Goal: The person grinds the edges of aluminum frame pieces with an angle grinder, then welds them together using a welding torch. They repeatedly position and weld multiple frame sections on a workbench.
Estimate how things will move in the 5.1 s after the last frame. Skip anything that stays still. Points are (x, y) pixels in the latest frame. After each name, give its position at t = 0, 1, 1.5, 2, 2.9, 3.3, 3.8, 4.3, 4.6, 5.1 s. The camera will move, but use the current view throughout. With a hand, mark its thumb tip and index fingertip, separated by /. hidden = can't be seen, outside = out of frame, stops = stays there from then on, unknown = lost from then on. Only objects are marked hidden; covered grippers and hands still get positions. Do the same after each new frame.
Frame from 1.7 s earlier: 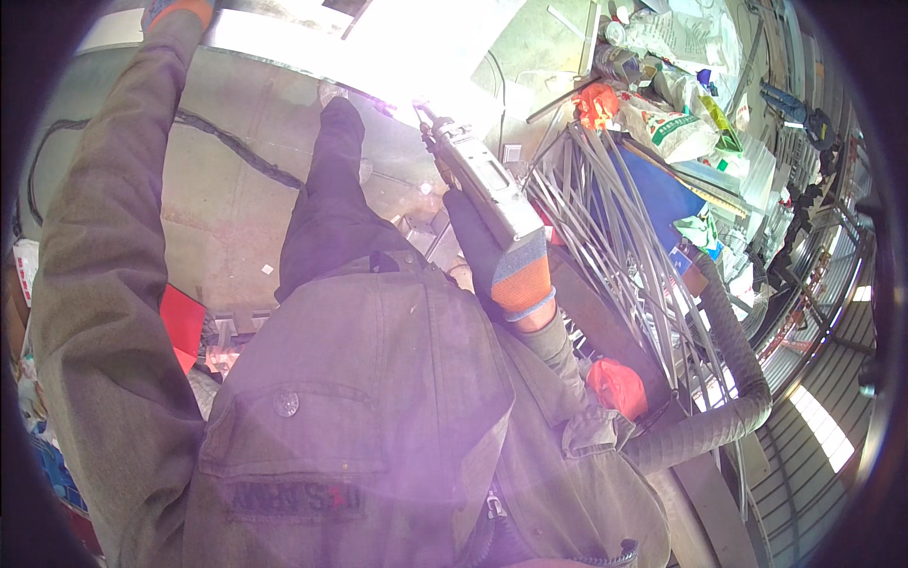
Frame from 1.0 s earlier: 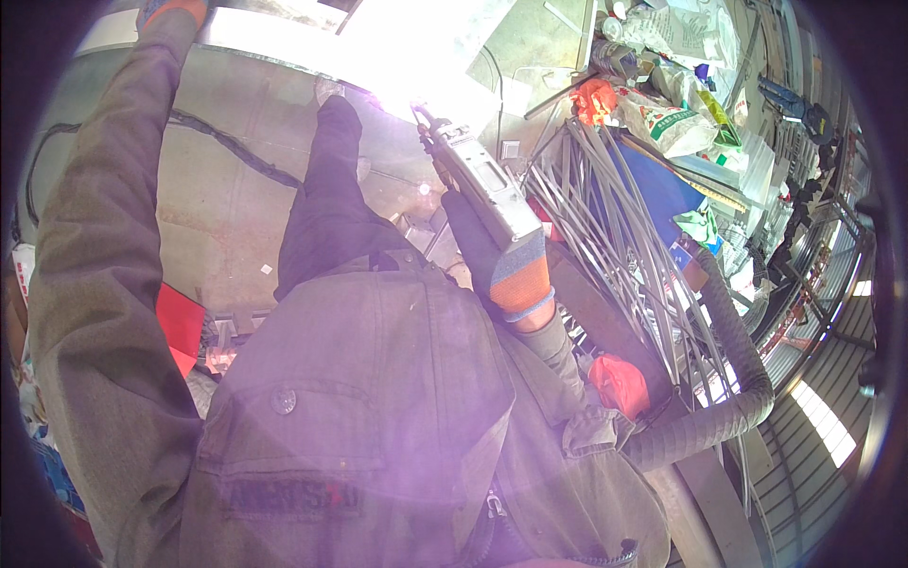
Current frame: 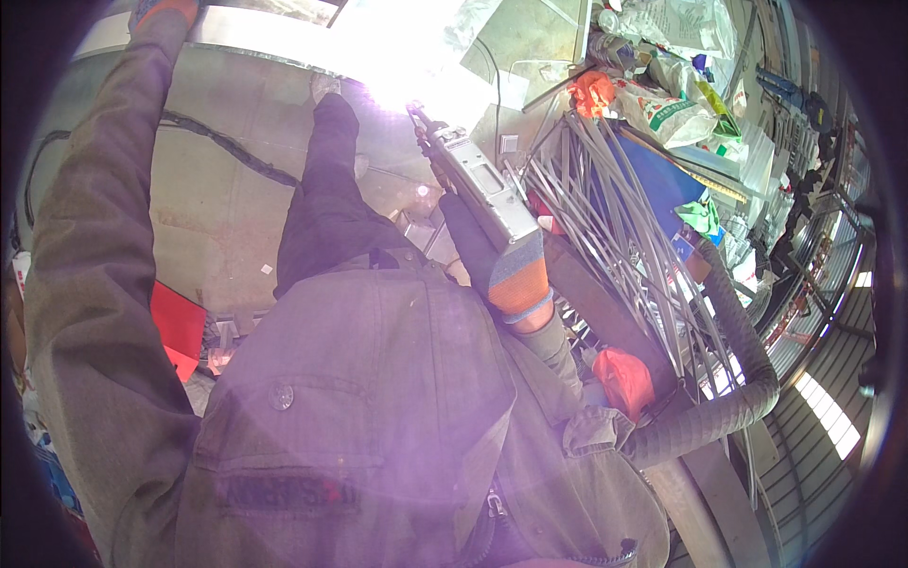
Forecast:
handheld welding torch: (475, 177) (479, 197) (420, 214) hidden hidden hidden hidden hidden hidden hidden
left hand: outside outside outside (131, 213)/(128, 202) (118, 273)/(121, 269) (75, 294)/(77, 291) unknown
right hand: (451, 214)/(452, 193) (453, 235)/(458, 209) (393, 266)/(403, 241) (51, 219)/(41, 195) unknown

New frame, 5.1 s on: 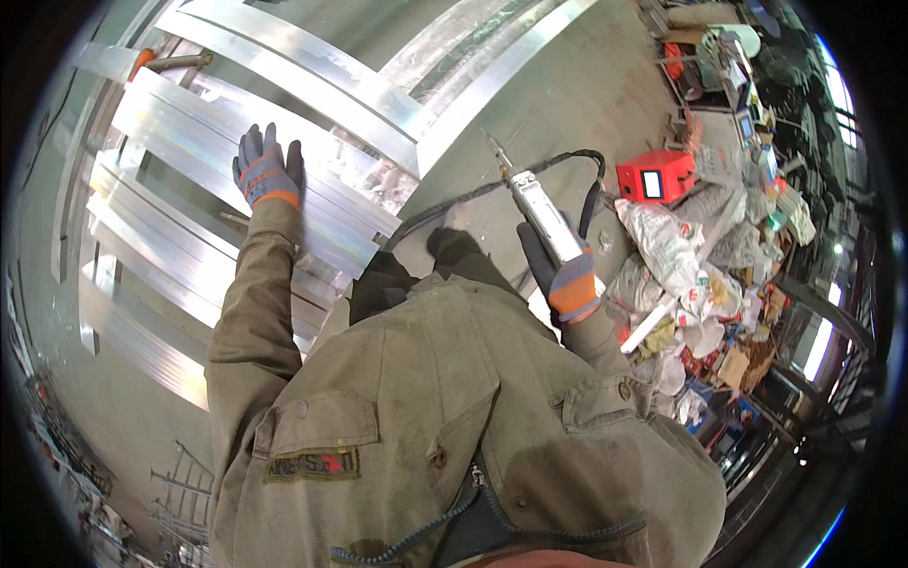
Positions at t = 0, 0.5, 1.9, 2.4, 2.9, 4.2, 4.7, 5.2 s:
handheld welding torch: (539, 213) (507, 238) (463, 205) (460, 207) (460, 207) hidden hidden (470, 229)
right hand: (529, 233)/(536, 214) (493, 262)/(500, 244) (440, 223)/(450, 216) stops

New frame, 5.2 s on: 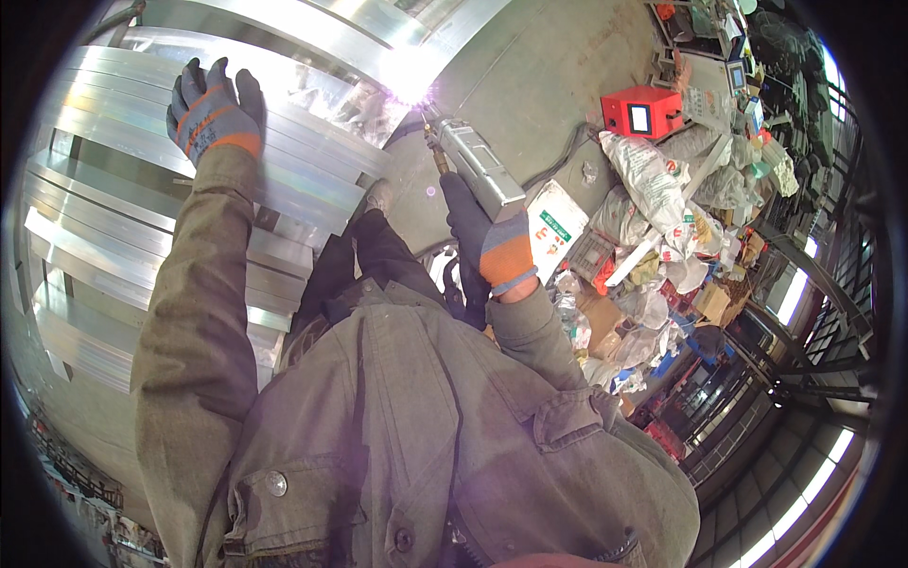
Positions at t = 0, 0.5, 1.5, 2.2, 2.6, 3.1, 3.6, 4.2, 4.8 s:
handheld welding torch: (474, 163) (475, 168) (482, 176) (474, 136) (474, 135) (473, 137) (473, 144) (475, 154) (477, 163)
right hand: (446, 209)/(455, 194) (454, 214)/(450, 194) (454, 215)/(464, 204) (448, 159)/(451, 161) (449, 161)/(453, 162) (448, 166)/(452, 163) (447, 163)/(450, 162) (449, 175)/(452, 168) (449, 186)/(457, 177)

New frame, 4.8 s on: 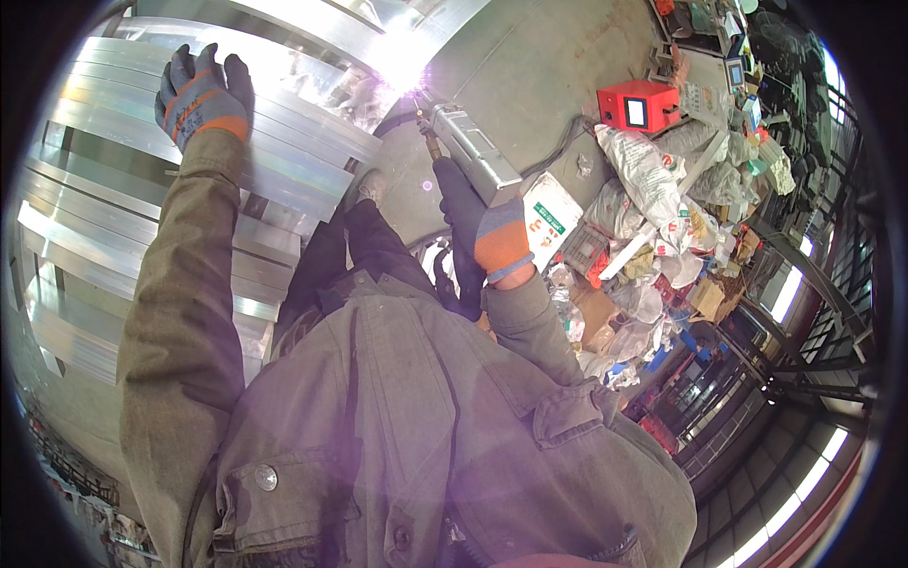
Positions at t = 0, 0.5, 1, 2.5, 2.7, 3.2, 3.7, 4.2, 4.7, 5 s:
handheld welding torch: (468, 148) (468, 155) (468, 162) (681, 140) (681, 113) outside hidden hidden hidden outside
left hand: (235, 59)/(215, 42) (234, 58)/(215, 43) (233, 58)/(214, 43) (353, 118)/(282, 117) (350, 123)/(283, 118) (347, 146)/(285, 135) (343, 142)/(288, 144) (345, 135)/(291, 138) (344, 123)/(301, 162) (348, 127)/(308, 152)
right hand: (439, 170)/(448, 163) (448, 187)/(450, 176) (450, 205)/(454, 191) (654, 156)/(653, 150) (657, 133)/(656, 120) outside outside outside outside outside

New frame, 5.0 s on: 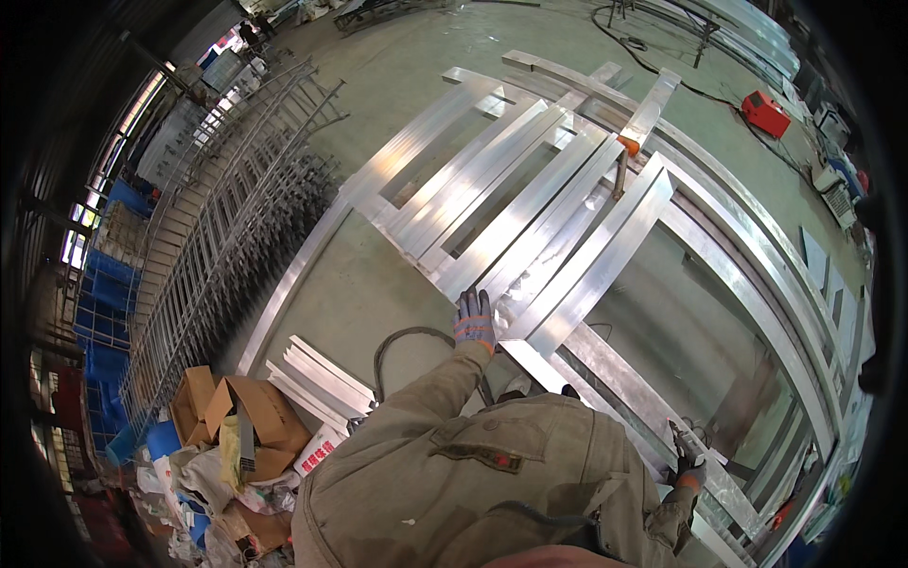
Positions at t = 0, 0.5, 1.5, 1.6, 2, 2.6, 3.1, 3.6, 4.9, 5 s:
aluminum bar: (555, 230) (555, 230) (561, 235) (561, 233) (560, 234) (568, 237) (569, 244) (581, 249) (644, 296) (643, 296)
left hand: (486, 318)/(478, 291) (499, 324)/(483, 295) (491, 311)/(481, 307) (488, 308)/(478, 303) (493, 310)/(490, 309) (489, 304)/(499, 319) (465, 296)/(476, 309) (495, 317)/(486, 308) (594, 359)/(587, 353) (594, 362)/(587, 353)
right hand: (682, 460)/(704, 458) (704, 431)/(728, 433) (502, 322)/(510, 329) (505, 321)/(511, 330) (497, 315)/(499, 327) (507, 307)/(507, 330) (511, 305)/(507, 325) (519, 332)/(512, 337) (574, 371)/(591, 369) (568, 373)/(588, 374)

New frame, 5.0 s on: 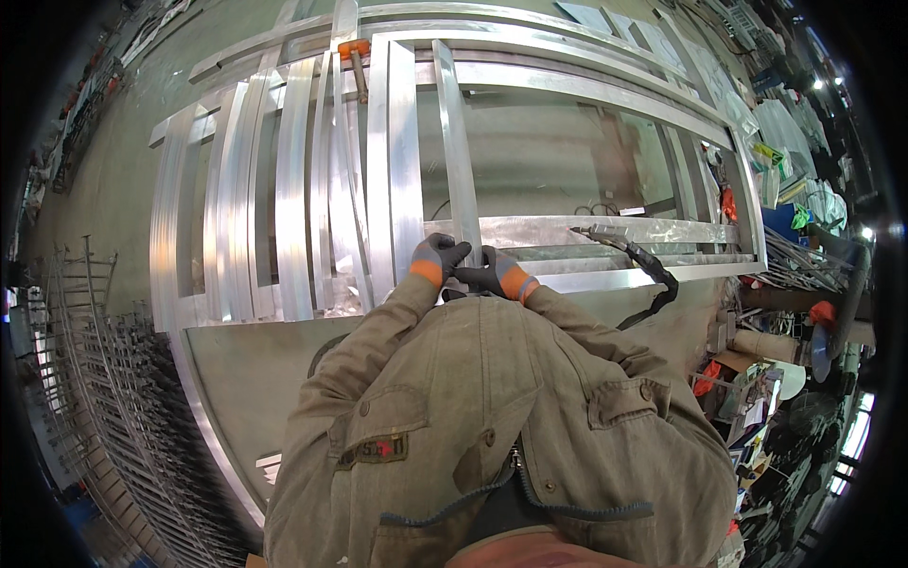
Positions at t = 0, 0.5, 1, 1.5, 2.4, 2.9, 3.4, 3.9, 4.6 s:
aluminum bar: (457, 156) (445, 154) (442, 153) (439, 153) (442, 183) (440, 190) (439, 190) (438, 194) (437, 198)
left hand: (466, 245)/(454, 244) (450, 241)/(443, 240) (445, 238)/(439, 237) (443, 238)/(437, 237) (439, 249)/(427, 251) stops
right hand: (456, 276)/(472, 258) (439, 270)/(477, 246) (432, 267)/(474, 239) (431, 266)/(472, 239) (462, 262)/(458, 254) (457, 261)/(456, 255) (456, 266)/(454, 262) (454, 270)/(454, 264) (451, 273)/(452, 266)

